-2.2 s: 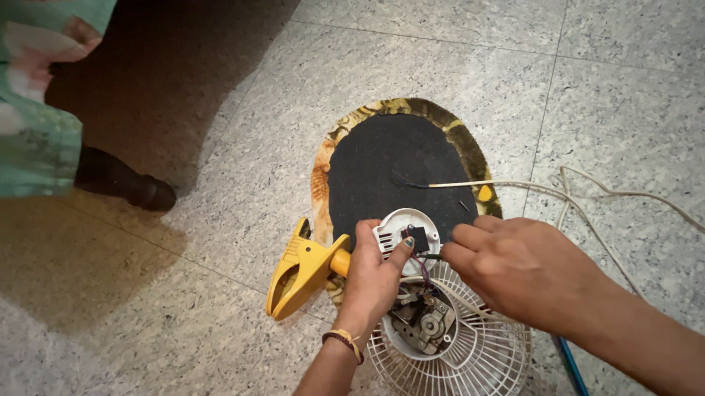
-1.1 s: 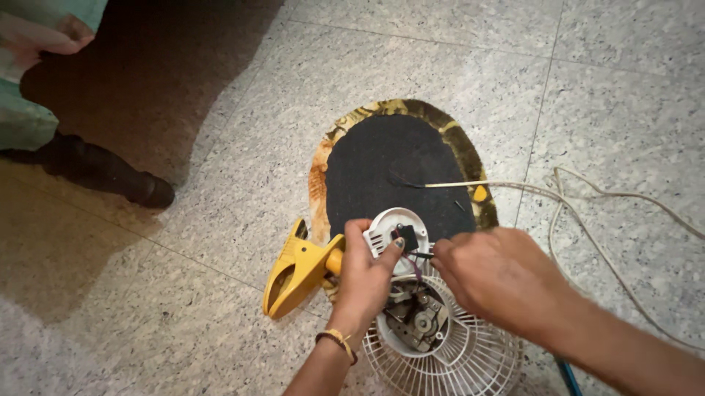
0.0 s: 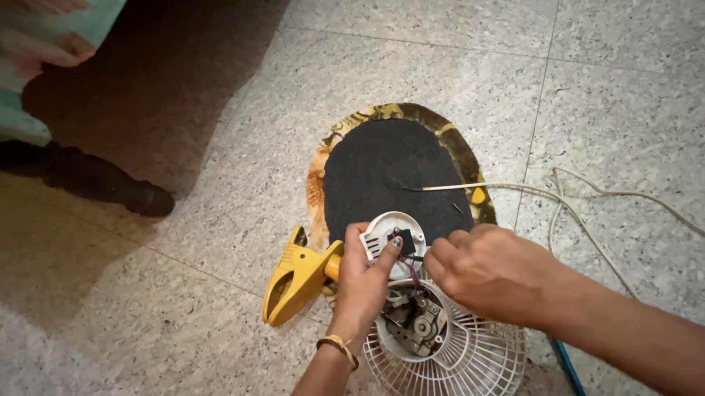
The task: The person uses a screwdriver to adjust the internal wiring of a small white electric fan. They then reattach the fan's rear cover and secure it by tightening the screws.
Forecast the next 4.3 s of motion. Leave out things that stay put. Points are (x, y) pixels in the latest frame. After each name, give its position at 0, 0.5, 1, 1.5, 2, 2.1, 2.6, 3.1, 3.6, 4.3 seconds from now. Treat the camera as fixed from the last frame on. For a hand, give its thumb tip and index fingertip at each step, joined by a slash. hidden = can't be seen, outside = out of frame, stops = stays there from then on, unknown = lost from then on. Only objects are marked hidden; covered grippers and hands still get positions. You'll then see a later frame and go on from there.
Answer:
green-handled screwdriver: (420, 259) (421, 259) (447, 259) (430, 261) (436, 256) (435, 257) (429, 257) (423, 257) (424, 257) (469, 247)
left hand: (397, 242)/(382, 232) (395, 240)/(379, 230) (395, 240)/(380, 231) (396, 241)/(381, 232) (397, 240)/(383, 233) (398, 240)/(382, 232) (399, 239)/(384, 233) (397, 241)/(383, 233) (395, 242)/(381, 236) (410, 251)/(391, 239)
right hand: (459, 272)/(445, 260) (429, 263)/(438, 267) (442, 267)/(446, 260) (447, 274)/(463, 274) (447, 272)/(455, 261) (446, 272)/(454, 261) (442, 271)/(452, 265) (457, 274)/(444, 267) (439, 260)/(458, 271) (462, 258)/(459, 243)

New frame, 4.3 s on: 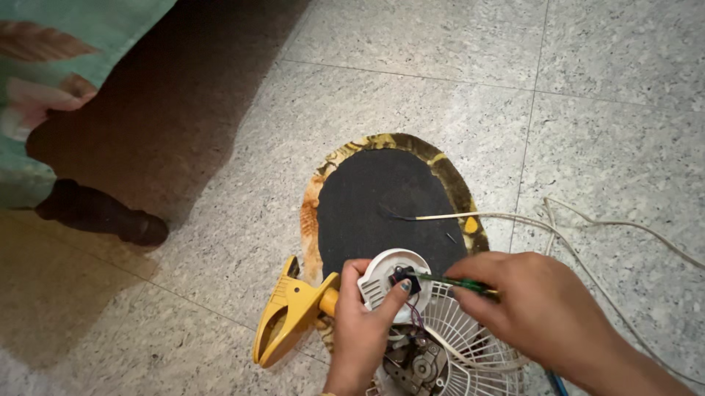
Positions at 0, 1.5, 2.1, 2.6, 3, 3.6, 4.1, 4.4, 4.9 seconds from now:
green-handled screwdriver: (463, 284) (430, 282) (525, 256) (502, 279) (481, 321) (487, 310) (504, 298) (503, 286) (494, 294)
white fan rear cover with knob: (397, 284) (399, 283) (410, 282) (408, 283) (411, 286) (418, 292) (411, 312) (414, 333) (415, 366)
left hand: (405, 285)/(385, 274) (408, 290)/(389, 274) (406, 288)/(391, 264) (403, 292)/(392, 270) (381, 277)/(389, 271) (398, 302)/(405, 284) (389, 342)/(390, 315) (396, 377)/(391, 348) (393, 393)/(388, 387)
right hand: (456, 295)/(453, 279) (441, 286)/(445, 300) (506, 270)/(519, 296) (485, 285)/(483, 301) (464, 353)/(462, 345) (468, 328)/(476, 332) (477, 302)/(470, 300) (483, 295)/(479, 296) (475, 306)/(476, 306)

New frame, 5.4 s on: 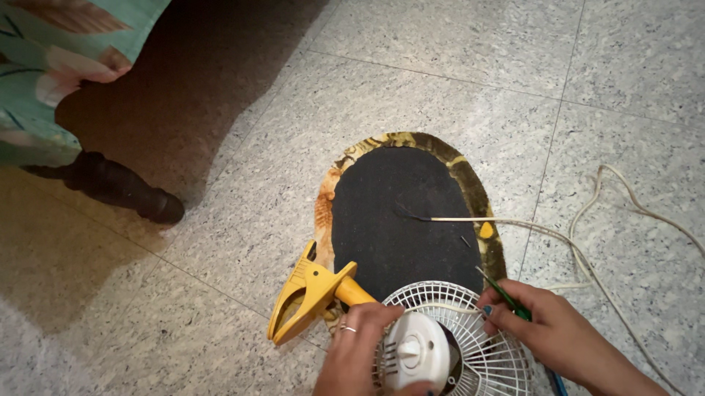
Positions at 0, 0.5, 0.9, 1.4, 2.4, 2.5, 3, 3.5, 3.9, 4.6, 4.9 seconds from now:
green-handled screwdriver: (506, 297) (506, 296) (505, 295) (501, 305) (475, 340) (475, 335) (499, 292) (508, 306) (515, 243) (542, 267) (471, 237)
white fan rear cover with knob: (416, 353) (414, 357) (408, 348) (394, 341) (419, 345) (422, 346) (418, 334) (416, 326) (421, 240) (420, 213) (420, 221)
small white fan with yellow clamp: (430, 355) (430, 355) (430, 355) (430, 355) (430, 355) (430, 355) (430, 355) (432, 350) (431, 277) (443, 255) (443, 255)
white power cord: (572, 242) (573, 239) (576, 238) (575, 233) (573, 242) (573, 242) (573, 238) (580, 216) stops
left hand: (425, 381)/(396, 314) (408, 374)/(402, 315) (422, 377)/(397, 298) (391, 326)/(396, 303) (424, 367)/(412, 307) (431, 371)/(415, 309) (425, 354)/(412, 305) (425, 344)/(407, 293) (424, 252)/(404, 216) (424, 213)/(407, 204) (427, 221)/(409, 211)
right hand: (485, 307)/(485, 309) (487, 308)/(484, 312) (486, 306)/(480, 307) (483, 321)/(479, 322) (472, 360)/(446, 349) (471, 357)/(449, 350) (490, 316)/(488, 306) (475, 308)/(488, 304) (491, 250)/(490, 254) (518, 267)/(521, 274) (480, 250)/(467, 245)

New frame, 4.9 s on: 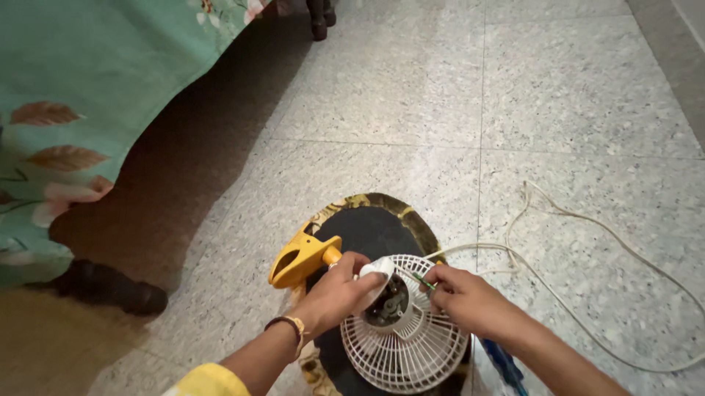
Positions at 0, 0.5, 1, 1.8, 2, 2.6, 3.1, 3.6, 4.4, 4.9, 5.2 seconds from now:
green-handled screwdriver: (424, 283) (419, 275) (417, 274) (427, 279) (430, 278) (433, 279) (432, 279) (436, 281) (444, 289) (430, 273) (430, 275)
white fan rear cover with knob: (376, 275) (376, 287) (373, 285) (382, 294) (388, 297) (385, 299) (388, 304) (393, 307) (401, 320) (394, 300) (394, 308)
left hand: (381, 275)/(367, 266) (375, 278)/(383, 277) (370, 271)/(382, 274) (386, 312)/(377, 275) (401, 326)/(379, 262) (386, 337)/(386, 265) (387, 341)/(403, 276) (386, 337)/(411, 274) (397, 338)/(416, 290) (388, 337)/(404, 274) (391, 348)/(414, 276)
right hand: (434, 294)/(422, 290) (414, 291)/(412, 283) (402, 287)/(397, 281) (411, 285)/(404, 288) (415, 284)/(406, 289) (417, 289)/(407, 289) (419, 288)/(411, 293) (416, 294)/(410, 288) (427, 304)/(423, 279) (432, 284)/(422, 280) (434, 286)/(424, 281)

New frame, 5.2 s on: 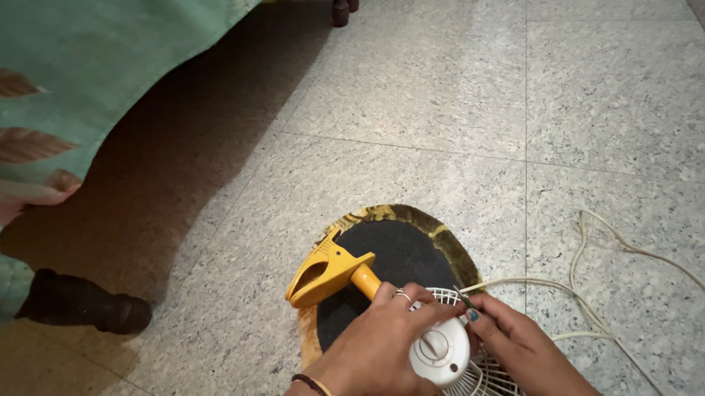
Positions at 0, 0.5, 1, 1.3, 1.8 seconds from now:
green-handled screwdriver: (468, 303) (483, 323) (480, 328) (478, 324) hidden
small white fan with yellow clamp: (436, 355) (436, 355) (430, 353) (430, 353) (422, 357)
left hand: outside/(460, 310) (433, 391)/(436, 301) (405, 358)/(395, 309) (406, 358)/(397, 325) (410, 373)/(400, 343)
right hand: (474, 317)/(460, 308) (456, 333)/(457, 310) (458, 336)/(457, 317) (465, 338)/(457, 319) (456, 391)/(436, 306)

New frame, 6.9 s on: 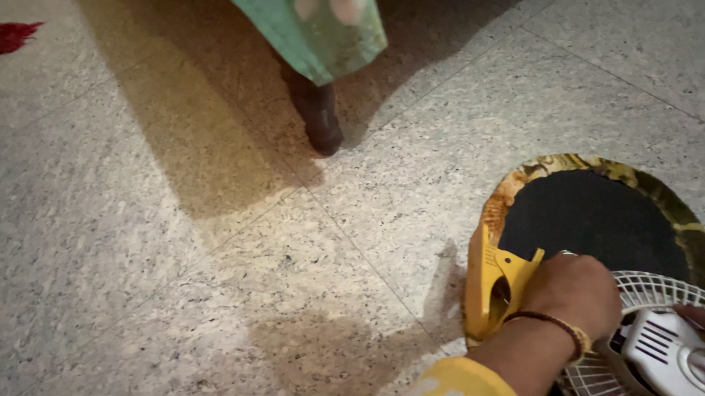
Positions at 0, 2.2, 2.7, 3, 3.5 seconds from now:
white fan rear cover with knob: hidden (677, 357) (675, 357) (684, 340) (680, 344)
small white fan with yellow clamp: (637, 341) (641, 357) (644, 364) (655, 353) (657, 345)
left hand: (604, 297)/(600, 301) (666, 325)/(619, 295) (658, 322)/(625, 299) (652, 307)/(634, 292) (647, 308)/(641, 293)

